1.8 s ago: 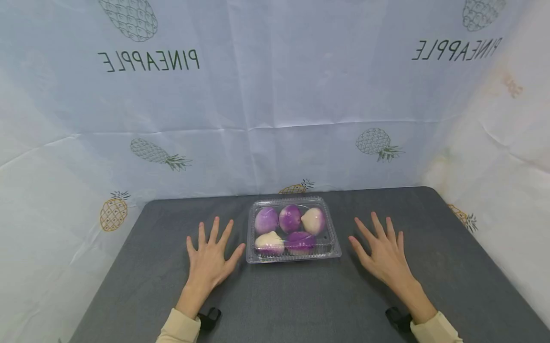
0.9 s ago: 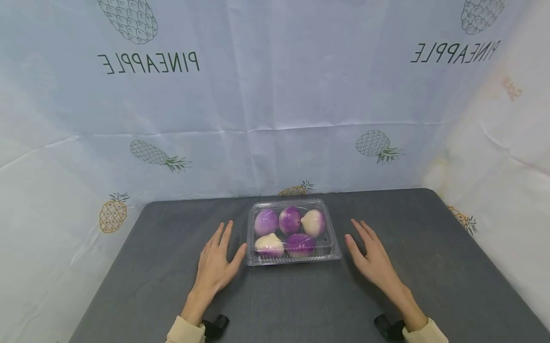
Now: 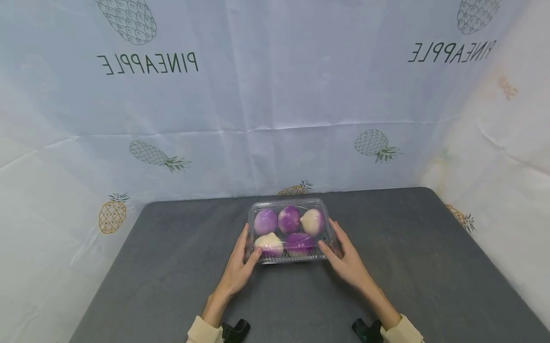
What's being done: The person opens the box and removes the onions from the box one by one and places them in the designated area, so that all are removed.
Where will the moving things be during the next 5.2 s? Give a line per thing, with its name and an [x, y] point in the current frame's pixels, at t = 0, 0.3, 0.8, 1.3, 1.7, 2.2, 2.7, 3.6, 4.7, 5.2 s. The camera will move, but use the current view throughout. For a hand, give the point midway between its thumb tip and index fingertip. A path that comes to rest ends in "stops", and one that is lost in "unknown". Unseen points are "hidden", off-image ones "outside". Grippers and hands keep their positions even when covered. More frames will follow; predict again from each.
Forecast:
left hand: [252, 238] [251, 237] [260, 246] stops
right hand: [326, 233] [321, 236] [316, 244] [315, 244] [315, 244] [314, 244] [314, 244] [317, 241] [321, 245] [323, 245]

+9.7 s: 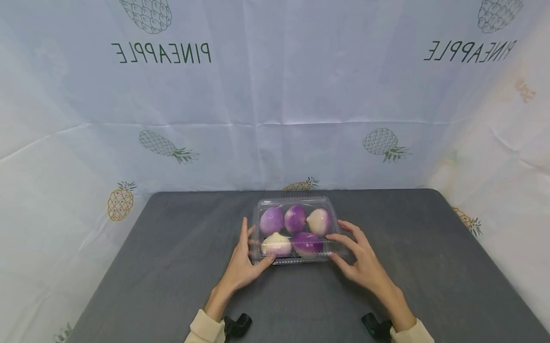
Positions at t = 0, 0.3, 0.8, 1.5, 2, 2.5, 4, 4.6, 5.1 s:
clear plastic clamshell box: [296, 231] [297, 236] [298, 241] [300, 245] [300, 245] [301, 244] [302, 238] stops
left hand: [257, 238] [258, 243] [261, 249] [266, 253] [267, 253] [268, 255] [270, 257] stops
right hand: [330, 250] [329, 259] [332, 265] [334, 261] [336, 241] [338, 215] [342, 176] [339, 183] [336, 192]

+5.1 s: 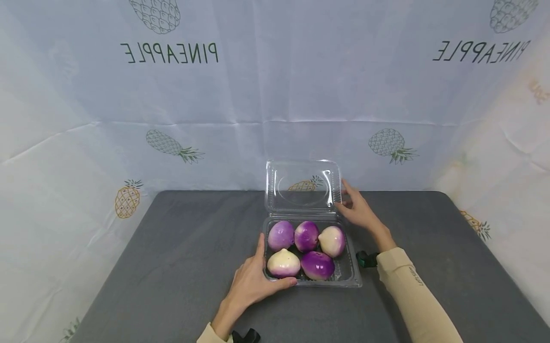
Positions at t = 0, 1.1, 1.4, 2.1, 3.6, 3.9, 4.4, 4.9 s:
white onion with purple base: [332, 241] [332, 241] [332, 241] [334, 241] [334, 239] [336, 238] [343, 233] [353, 227]
right hand: [341, 193] [337, 226] [336, 236] [335, 243] [335, 243] [337, 242] [345, 237] [356, 232]

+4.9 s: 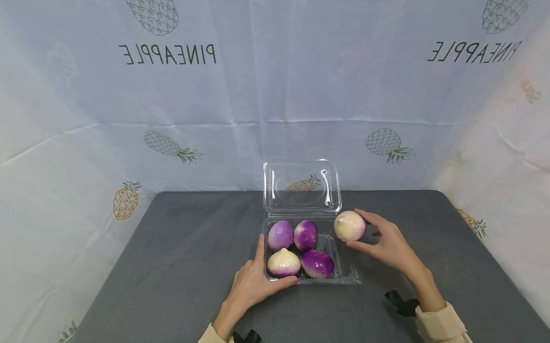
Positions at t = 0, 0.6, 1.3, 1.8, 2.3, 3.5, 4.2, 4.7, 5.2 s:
white onion with purple base: [351, 226] [362, 222] [369, 227] [372, 227] [373, 227] stops
right hand: [354, 231] [367, 226] [373, 229] [377, 231] [380, 231] [364, 227] [328, 248] [319, 258] [316, 261]

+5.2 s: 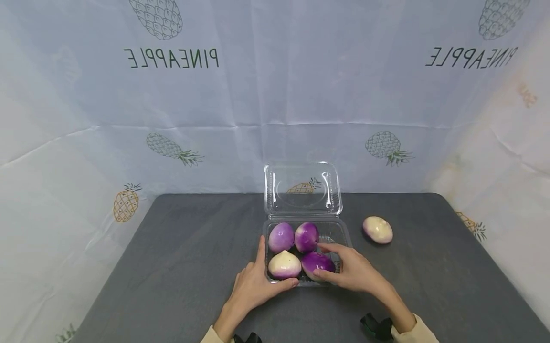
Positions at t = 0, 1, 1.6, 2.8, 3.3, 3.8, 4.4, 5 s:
large dark purple onion: [318, 266] [320, 266] [320, 266] [325, 262] [329, 256] [340, 247] [356, 237] [386, 225]
right hand: [316, 263] [316, 268] [316, 266] [321, 263] [326, 257] [336, 250] [355, 239] [387, 226]

